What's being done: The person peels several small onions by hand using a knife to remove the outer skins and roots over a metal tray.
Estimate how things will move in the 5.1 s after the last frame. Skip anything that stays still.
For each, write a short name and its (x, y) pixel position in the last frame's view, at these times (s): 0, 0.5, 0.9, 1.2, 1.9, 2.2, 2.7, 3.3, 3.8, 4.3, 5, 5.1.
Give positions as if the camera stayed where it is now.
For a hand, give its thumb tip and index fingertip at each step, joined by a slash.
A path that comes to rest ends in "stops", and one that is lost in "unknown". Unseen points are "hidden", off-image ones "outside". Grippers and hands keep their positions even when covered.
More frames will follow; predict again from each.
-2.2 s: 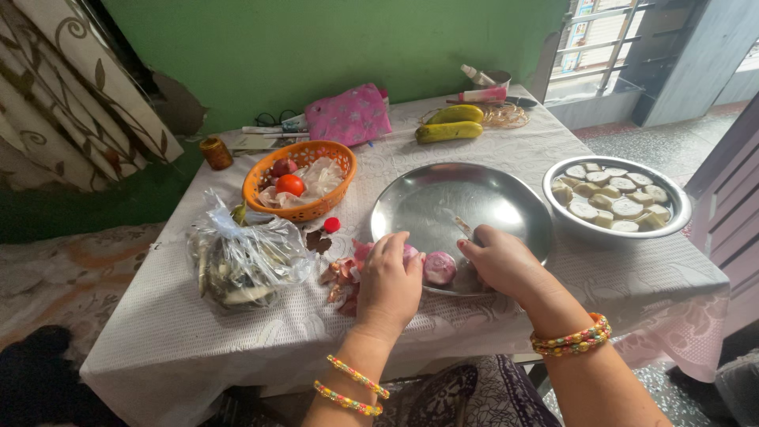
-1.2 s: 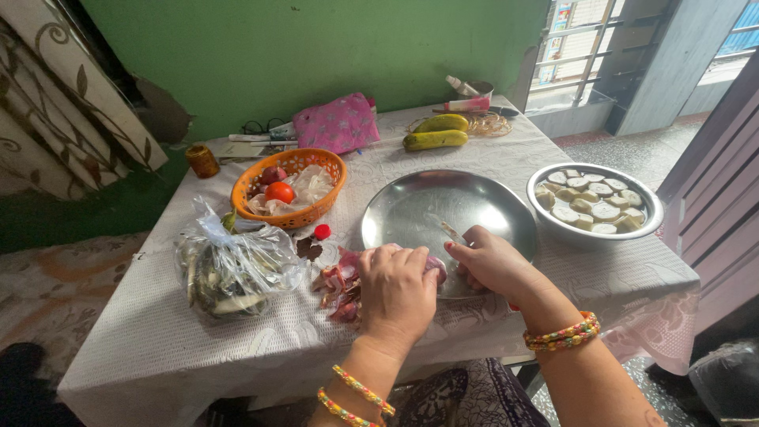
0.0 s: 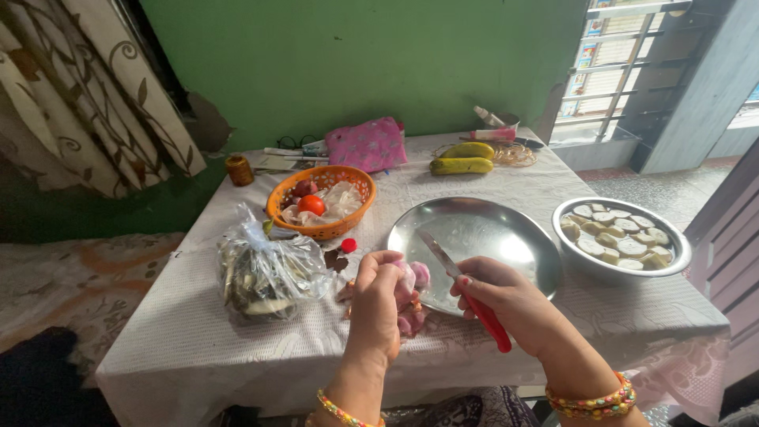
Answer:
red-handled knife: (461, 283) (451, 276) (447, 268) (446, 264) (448, 264) (451, 265) (459, 266) (469, 274) (471, 276) (486, 282) (503, 296) (504, 298)
larger peeled red onion: (402, 282) (423, 278) (438, 282) (445, 285) (453, 286) (457, 286) (468, 284) (474, 269) (474, 270) (465, 277) stops
left hand: (396, 273)/(398, 258) (415, 279)/(419, 261) (418, 283)/(428, 266) (423, 287)/(436, 272) (435, 292)/(446, 269) (440, 292)/(451, 271) (452, 287)/(465, 270) (469, 283)/(465, 258) (470, 283)/(468, 257) (481, 287)/(463, 265) (470, 281)/(455, 262) (472, 281)/(457, 262)
right hand: (465, 278)/(453, 275) (459, 270)/(447, 280) (432, 298)/(441, 294) (438, 300)/(440, 290) (443, 299)/(430, 286) (448, 300)/(437, 285) (458, 296)/(449, 286) (480, 285)/(456, 289) (483, 285)/(462, 303) (497, 274)/(495, 314) (514, 271)/(504, 314) (515, 272)/(506, 313)

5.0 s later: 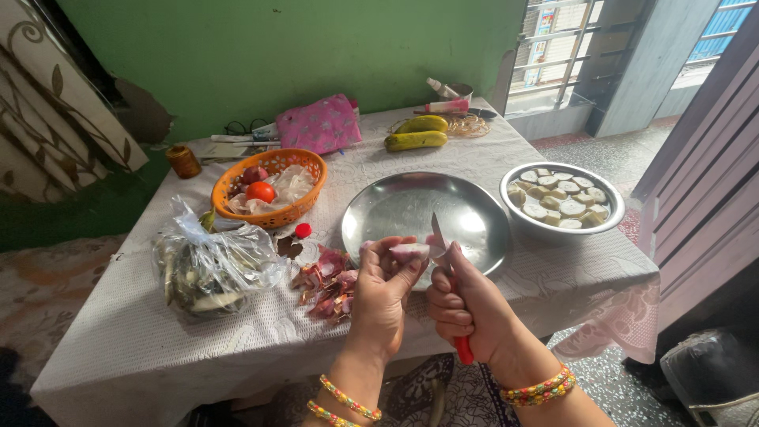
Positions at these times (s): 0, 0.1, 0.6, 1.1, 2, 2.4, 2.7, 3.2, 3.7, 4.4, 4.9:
red-handled knife: (448, 270) (450, 272) (455, 276) (454, 286) (433, 267) (430, 267) (427, 272) (414, 270) (385, 267) (357, 261) (342, 263)
larger peeled red onion: (409, 253) (411, 252) (405, 250) (405, 260) (411, 277) (412, 280) (414, 281) (411, 277) (374, 279) (316, 275) (303, 278)
left hand: (414, 259)/(399, 241) (416, 259)/(402, 241) (414, 258)/(397, 236) (408, 271)/(402, 242) (396, 265)/(418, 257) (399, 261)/(415, 263) (400, 255)/(420, 265) (389, 257)/(418, 255) (365, 262)/(390, 257) (296, 266)/(310, 256) (283, 271)/(293, 266)
right hand: (458, 244)/(450, 288) (459, 245)/(451, 287) (465, 244)/(451, 276) (456, 239)/(444, 281) (408, 303)/(441, 286) (407, 302)/(446, 286) (408, 298)/(447, 290) (409, 290)/(439, 299) (394, 273)/(377, 297) (359, 277)/(378, 285) (334, 278)/(357, 275)

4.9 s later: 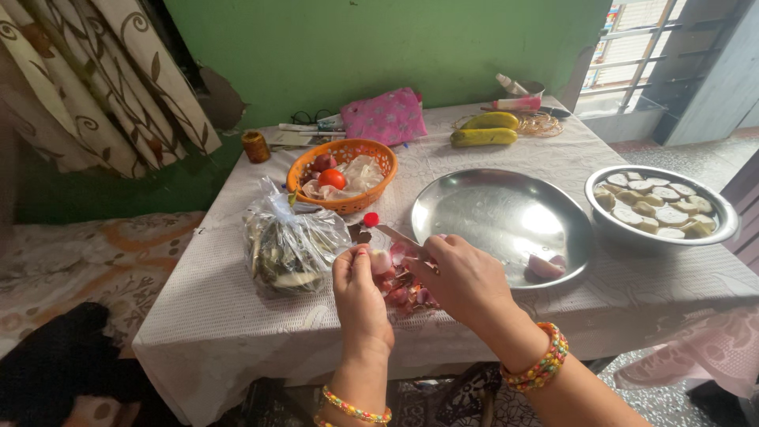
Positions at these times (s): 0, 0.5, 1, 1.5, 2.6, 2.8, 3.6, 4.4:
red-handled knife: (417, 249) (456, 226) (451, 223) (539, 232) (485, 253) (459, 240) (502, 247) (505, 249)
larger peeled red onion: (378, 261) (383, 263) (410, 264) (476, 261) (420, 245) (398, 248) (469, 251) (501, 262)
left hand: (361, 252)/(369, 249) (363, 254)/(369, 248) (393, 254)/(400, 251) (459, 250)/(475, 243) (404, 239)/(414, 232) (382, 245)/(391, 236) (463, 259)/(472, 242) (497, 270)/(506, 255)
right hand: (411, 263)/(430, 262) (441, 240)/(464, 250) (435, 232)/(457, 228) (537, 222)/(526, 246) (495, 269)/(502, 267) (461, 256)/(472, 254) (490, 264)/(506, 277) (499, 273)/(508, 279)

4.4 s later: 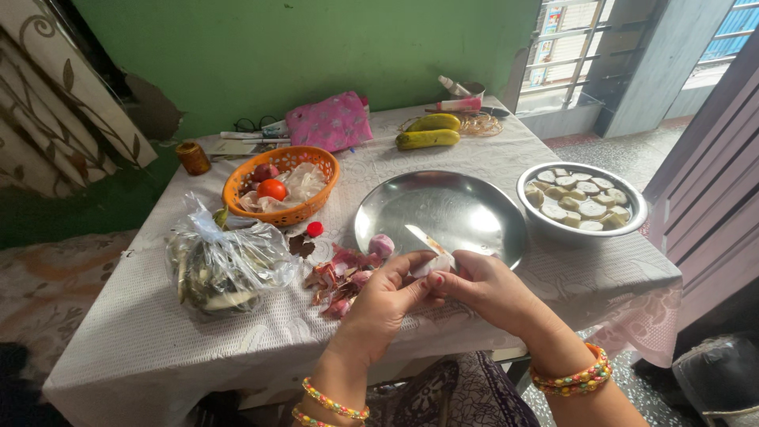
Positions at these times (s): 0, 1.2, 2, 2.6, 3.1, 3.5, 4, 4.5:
larger peeled red onion: (435, 266) (407, 258) (427, 265) (425, 262) (411, 262) (430, 260) (436, 260) (437, 255)
left hand: (431, 275)/(441, 258) (415, 260)/(415, 247) (421, 268)/(431, 252) (417, 267)/(427, 250) (412, 261)/(417, 246) (415, 266)/(430, 250) (419, 264)/(432, 249) (420, 255)/(437, 246)
right hand: (435, 277)/(447, 281) (434, 265)/(441, 272) (426, 273)/(463, 276) (427, 266)/(453, 282) (426, 264)/(447, 280) (423, 271)/(456, 276) (428, 267)/(455, 279) (428, 260)/(429, 269)

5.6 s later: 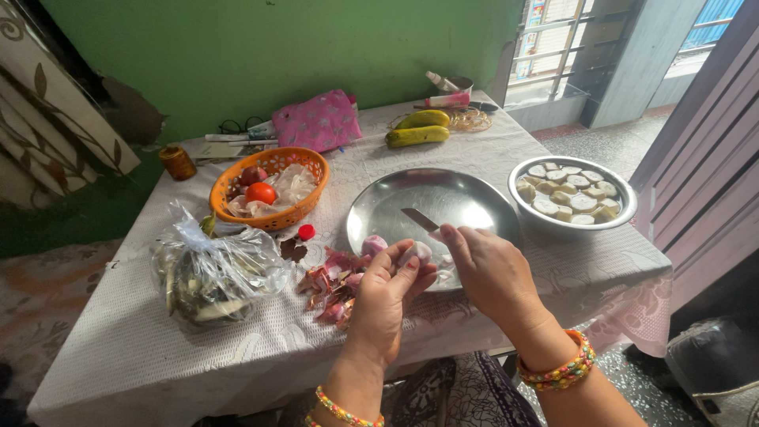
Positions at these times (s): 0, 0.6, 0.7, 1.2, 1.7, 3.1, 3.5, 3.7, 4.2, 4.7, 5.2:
red-handled knife: (436, 230) (443, 241) (443, 242) (442, 244) (435, 245) (438, 238) (433, 240) (431, 240) (425, 247) (437, 235) (431, 237)
larger peeled red onion: (416, 255) (428, 253) (430, 254) (434, 258) (433, 253) stops
left hand: (413, 257)/(419, 244) (415, 258)/(423, 241) (416, 261)/(425, 244) (417, 266)/(429, 249) (417, 263)/(428, 244) (421, 263)/(432, 244) stops
right hand: (448, 228)/(445, 237) (426, 263)/(458, 262) (424, 268)/(458, 265) (424, 272)/(463, 272) (426, 266)/(460, 277) (427, 267)/(452, 266) (426, 268)/(445, 272) (426, 263)/(448, 272) (425, 261)/(432, 266) (424, 266)/(450, 263) (425, 262)/(438, 260)

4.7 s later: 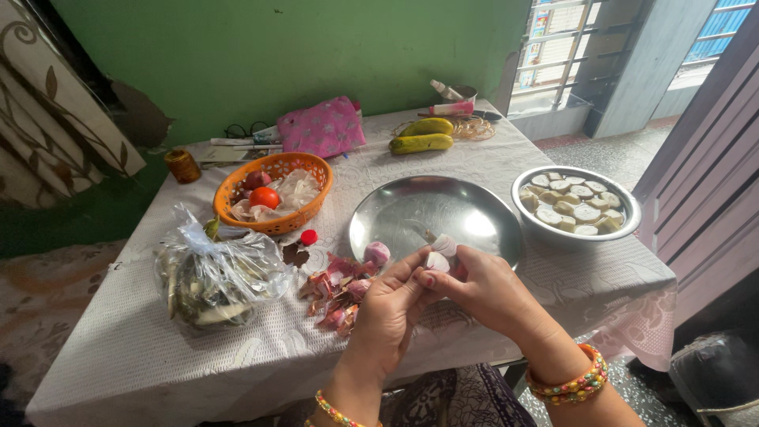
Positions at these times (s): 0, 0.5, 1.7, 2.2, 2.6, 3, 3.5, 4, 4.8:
right hand: (427, 275)/(453, 272) (429, 272)/(441, 269) (429, 269)/(453, 270) (431, 269)/(443, 278) (432, 265)/(428, 268) (428, 265)/(436, 267) (430, 274)/(458, 270) (430, 270)/(459, 279) (424, 267)/(437, 270)

